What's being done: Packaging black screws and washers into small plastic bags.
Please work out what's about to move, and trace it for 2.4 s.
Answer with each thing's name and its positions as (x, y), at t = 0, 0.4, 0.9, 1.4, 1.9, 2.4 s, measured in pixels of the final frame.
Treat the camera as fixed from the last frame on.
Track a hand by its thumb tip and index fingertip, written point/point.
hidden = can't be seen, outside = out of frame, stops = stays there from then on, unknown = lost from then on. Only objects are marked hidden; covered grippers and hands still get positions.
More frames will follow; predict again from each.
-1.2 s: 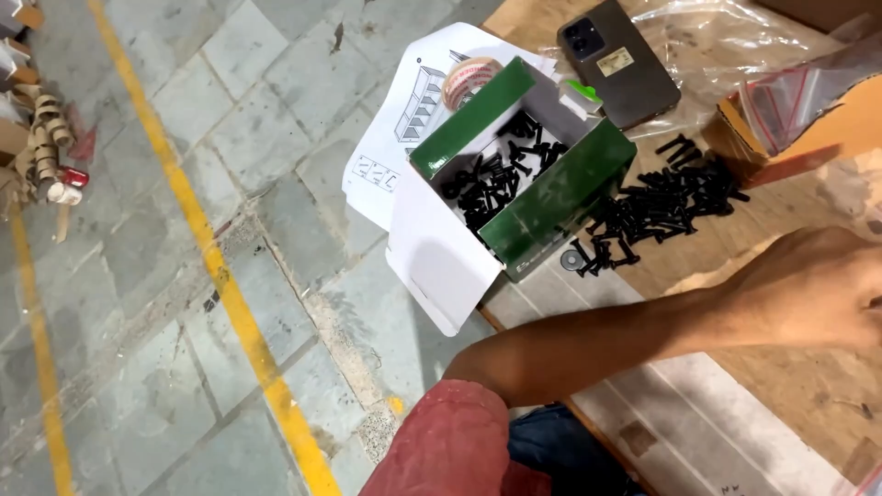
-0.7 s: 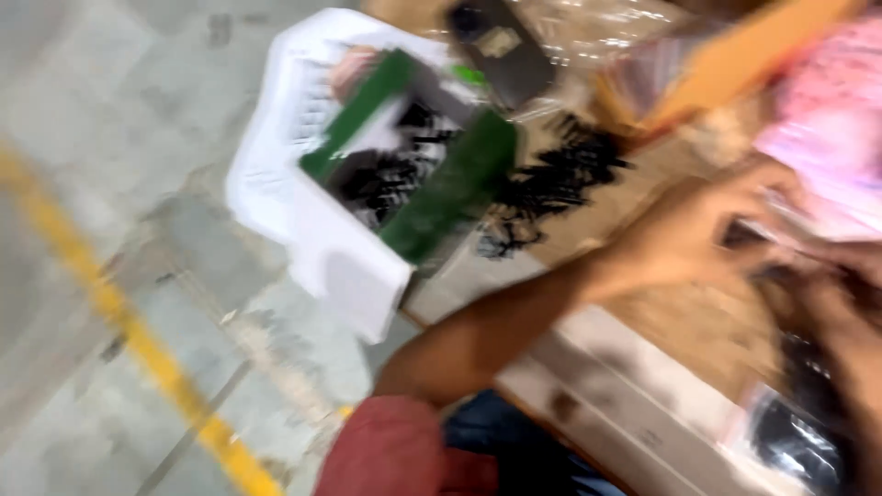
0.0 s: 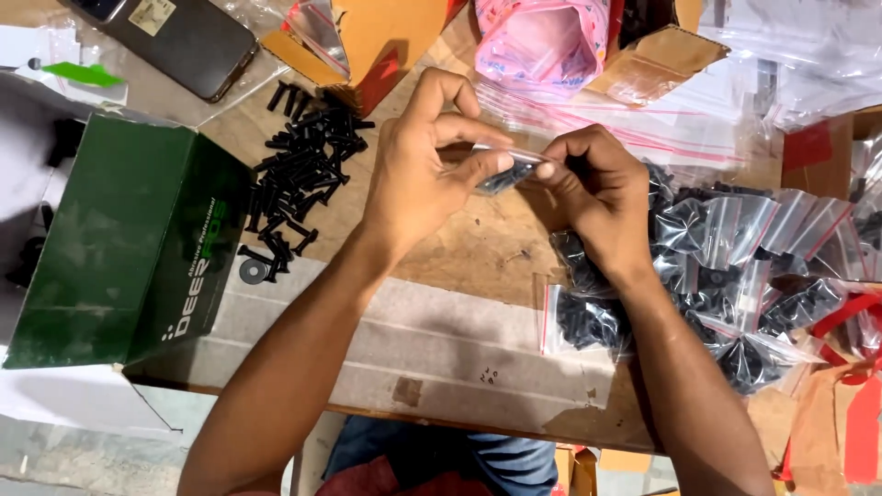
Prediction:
small clear zip bag of black screws: (506, 168) (521, 176) (536, 159) (542, 164) (584, 182) (646, 177)
left hand: (505, 150)/(471, 116) (499, 149)/(482, 135) (545, 196)/(548, 161) (557, 217)/(559, 158) (572, 228)/(579, 135) (569, 216)/(567, 137)
right hand: (541, 168)/(551, 164) (532, 176)/(551, 161) (607, 135)/(596, 136) (584, 134)/(582, 141) (608, 160)/(619, 164) (688, 162)/(688, 150)

